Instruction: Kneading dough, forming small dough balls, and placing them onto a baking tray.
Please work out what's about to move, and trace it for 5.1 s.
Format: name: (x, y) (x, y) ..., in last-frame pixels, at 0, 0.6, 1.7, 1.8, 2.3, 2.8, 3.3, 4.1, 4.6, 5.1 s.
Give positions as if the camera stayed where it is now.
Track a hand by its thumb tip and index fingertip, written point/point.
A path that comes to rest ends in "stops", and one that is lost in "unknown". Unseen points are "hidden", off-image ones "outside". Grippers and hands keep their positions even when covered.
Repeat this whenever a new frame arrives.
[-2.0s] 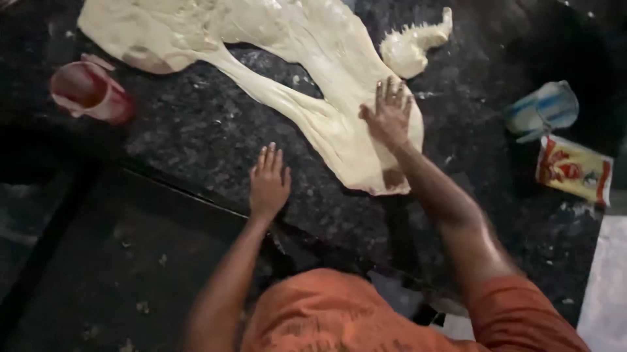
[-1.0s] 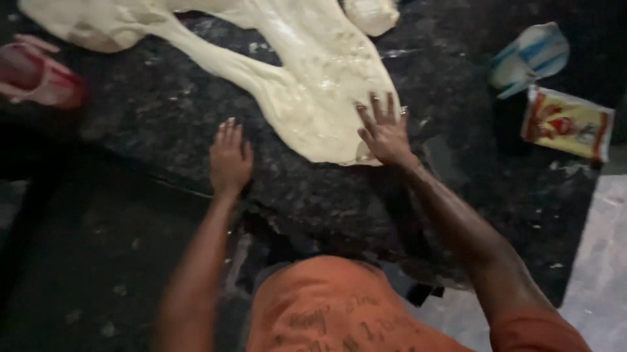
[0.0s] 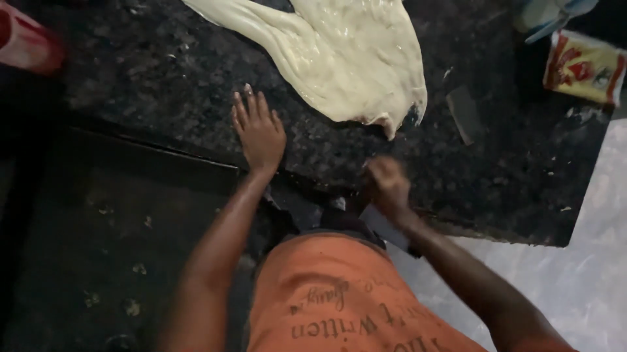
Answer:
large stretched dough sheet: (348, 54) (364, 52) (358, 76) (350, 81) (368, 69) (361, 55) (361, 55) (368, 63) (349, 89) (308, 108)
small dough ball: hidden hidden (237, 201) (206, 214) (210, 220) stops
small dough ball: hidden hidden hidden hidden hidden hidden (249, 183) (162, 215) stops
left hand: (272, 111)/(257, 92) (367, 186)/(369, 178) (247, 194)/(243, 182) (216, 202)/(206, 194) (348, 190)/(354, 181) (316, 158)/(315, 150) (266, 169)/(263, 159) (335, 158)/(336, 151) (303, 134)/(300, 131) (209, 159)/(201, 153)
right hand: (368, 173)/(370, 162) (392, 124)/(400, 120) (342, 188)/(343, 179) (342, 162)/(343, 159) (386, 151)/(387, 145) (368, 170)/(378, 169) (343, 169)/(344, 164) (374, 163)/(377, 158) (372, 173)/(374, 170) (350, 163)/(349, 157)

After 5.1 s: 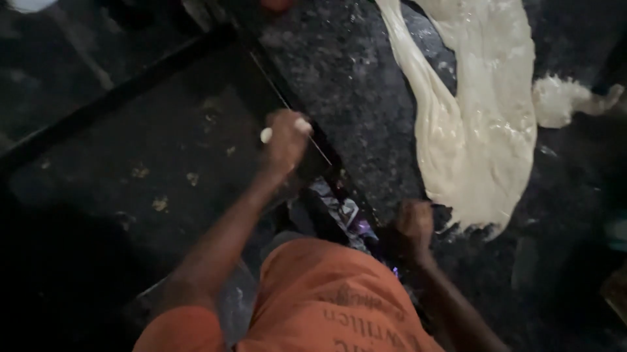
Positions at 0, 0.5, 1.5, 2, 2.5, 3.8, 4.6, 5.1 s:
large stretched dough sheet: (475, 117) (475, 117) (459, 131) (466, 129) (466, 129) (465, 135) (466, 125) (457, 136)
small dough ball: (302, 124) (231, 124) stops
small dough ball: hidden hidden hidden hidden hidden hidden (244, 199) (249, 211)
left hand: (305, 128)/(302, 120) (322, 125)/(323, 118) (376, 151)/(374, 138) (395, 173)/(390, 173) (216, 88)/(214, 84) (370, 137)/(368, 131) (252, 185)/(243, 173) (377, 207)/(379, 197)
right hand: (408, 199)/(409, 194) (365, 179)/(365, 174) (440, 213)/(444, 212) (400, 236)/(405, 234) (392, 198)/(390, 211) (414, 229)/(416, 226) (374, 212)/(376, 207) (409, 185)/(409, 182)

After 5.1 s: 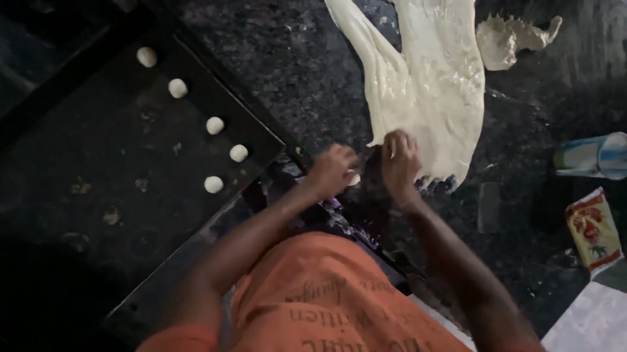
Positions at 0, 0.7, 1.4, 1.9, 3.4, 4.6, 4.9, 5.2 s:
large stretched dough sheet: (428, 88) (426, 86) (455, 86) (437, 76) stops
small dough ball: (354, 179) hidden hidden (161, 134) (178, 129) stops
small dough ball: hidden hidden hidden hidden (200, 92) (163, 94) (153, 95) (153, 95)
small dough ball: hidden hidden hidden hidden hidden (150, 51) (129, 68) (114, 63)
left hand: (351, 165)/(353, 155) (335, 121)/(335, 115) (350, 143)/(354, 136) (206, 110)/(191, 100) (205, 91)/(209, 88) (167, 57)/(156, 46) (140, 50)/(114, 31) (350, 145)/(353, 133)
right hand: (382, 141)/(382, 138) (376, 195)/(376, 187) (386, 146)/(391, 142) (328, 150)/(332, 146) (365, 163)/(369, 158) (379, 172)/(383, 177) (364, 168)/(372, 159) (365, 151)/(367, 149)

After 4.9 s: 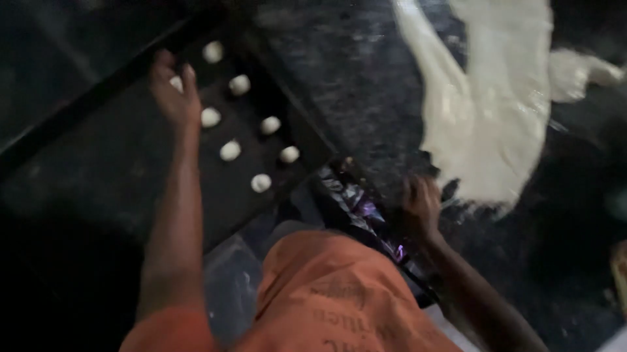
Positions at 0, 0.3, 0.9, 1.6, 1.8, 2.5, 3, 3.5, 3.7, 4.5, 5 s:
large stretched dough sheet: (485, 108) (485, 108) (487, 103) (473, 94) (478, 102) (483, 112) (483, 109) (496, 100) (481, 86) (469, 111) (486, 86)
small dough ball: (177, 84) (164, 93) stops
small dough ball: hidden (385, 187) (352, 181) (297, 173) (202, 182) (215, 211) stops
small dough ball: hidden hidden hidden hidden hidden hidden hidden hidden (277, 172) (178, 194) (178, 194)
left hand: (187, 65)/(165, 49) (381, 160)/(385, 148) (400, 141)/(396, 137) (306, 173)/(307, 162) (219, 182)/(205, 173) (410, 199)/(410, 190) (412, 164)/(412, 158) (395, 171)/(398, 161) (308, 160)/(303, 150) (401, 190)/(403, 177) (167, 114)/(162, 112)
right hand: (395, 184)/(404, 175) (398, 166)/(400, 164) (443, 172)/(448, 165) (393, 186)/(401, 177) (410, 156)/(410, 159) (467, 176)/(468, 174) (458, 192)/(470, 181) (438, 177)/(444, 179) (402, 186)/(409, 178) (457, 165)/(453, 166) (423, 172)/(431, 164)

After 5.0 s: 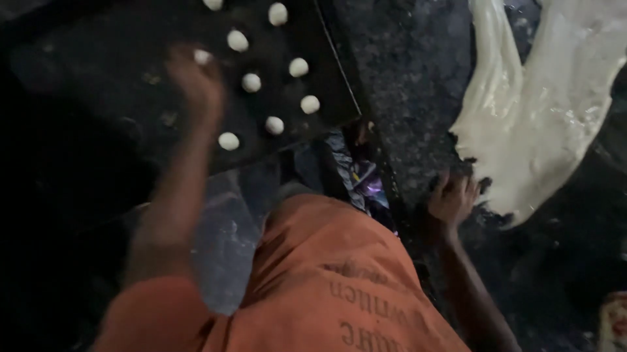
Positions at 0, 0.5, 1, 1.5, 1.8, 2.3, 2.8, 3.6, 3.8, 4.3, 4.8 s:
large stretched dough sheet: (529, 112) (529, 134) (524, 130) (518, 125) (542, 122) (556, 117) (513, 132) (496, 119) (526, 113) (504, 144) (533, 135)
small dough ball: (202, 57) (205, 100) stops
small dough ball: hidden hidden hidden hidden hidden hidden hidden hidden hidden (186, 145) (187, 183)
left hand: (205, 54)/(199, 51) (371, 136)/(381, 125) (414, 153)/(416, 145) (418, 122)/(419, 115) (383, 166)/(399, 158) (165, 21)/(146, 8) (405, 187)/(407, 176) (386, 100)/(385, 89) (412, 138)/(413, 129) (193, 148)/(190, 141) (334, 132)/(333, 122)
right hand: (439, 181)/(450, 175) (408, 170)/(415, 169) (434, 192)/(438, 190) (426, 201)/(431, 193) (453, 166)/(455, 168) (427, 182)/(431, 184) (471, 164)/(471, 164) (407, 197)/(412, 199) (394, 211)/(405, 214) (408, 156)/(412, 155) (389, 166)/(391, 165)

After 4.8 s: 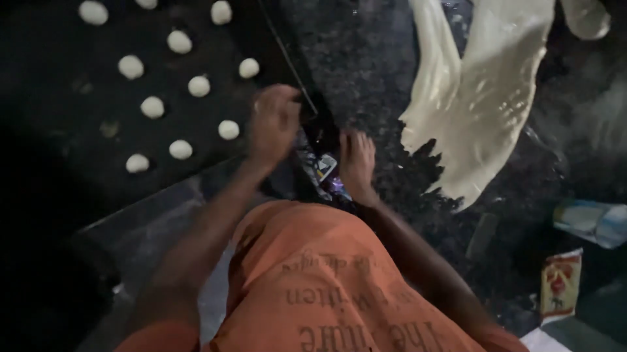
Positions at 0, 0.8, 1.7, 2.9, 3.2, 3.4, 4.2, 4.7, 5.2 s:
large stretched dough sheet: (475, 98) (475, 98) (453, 106) (470, 100) (481, 95) (485, 97) (487, 111) (478, 111) (470, 110)
small dough ball: hidden hidden (69, 127) (107, 156) (116, 163) stops
small dough ball: hidden hidden hidden (71, 98) (95, 130) stops
left hand: (295, 104)/(293, 94) (377, 126)/(381, 114) (97, 121)/(87, 116) (89, 94)/(79, 90) (144, 92)/(130, 80) (320, 111)/(321, 105) (403, 138)/(410, 127) (383, 133)/(387, 123) (363, 150)/(374, 134)
right hand: (351, 137)/(353, 136) (384, 154)/(388, 147) (379, 155)/(384, 153) (383, 143)/(389, 150) (374, 135)/(378, 131) (357, 146)/(359, 144) (403, 170)/(407, 164) (397, 180)/(404, 182) (379, 196)/(383, 181)

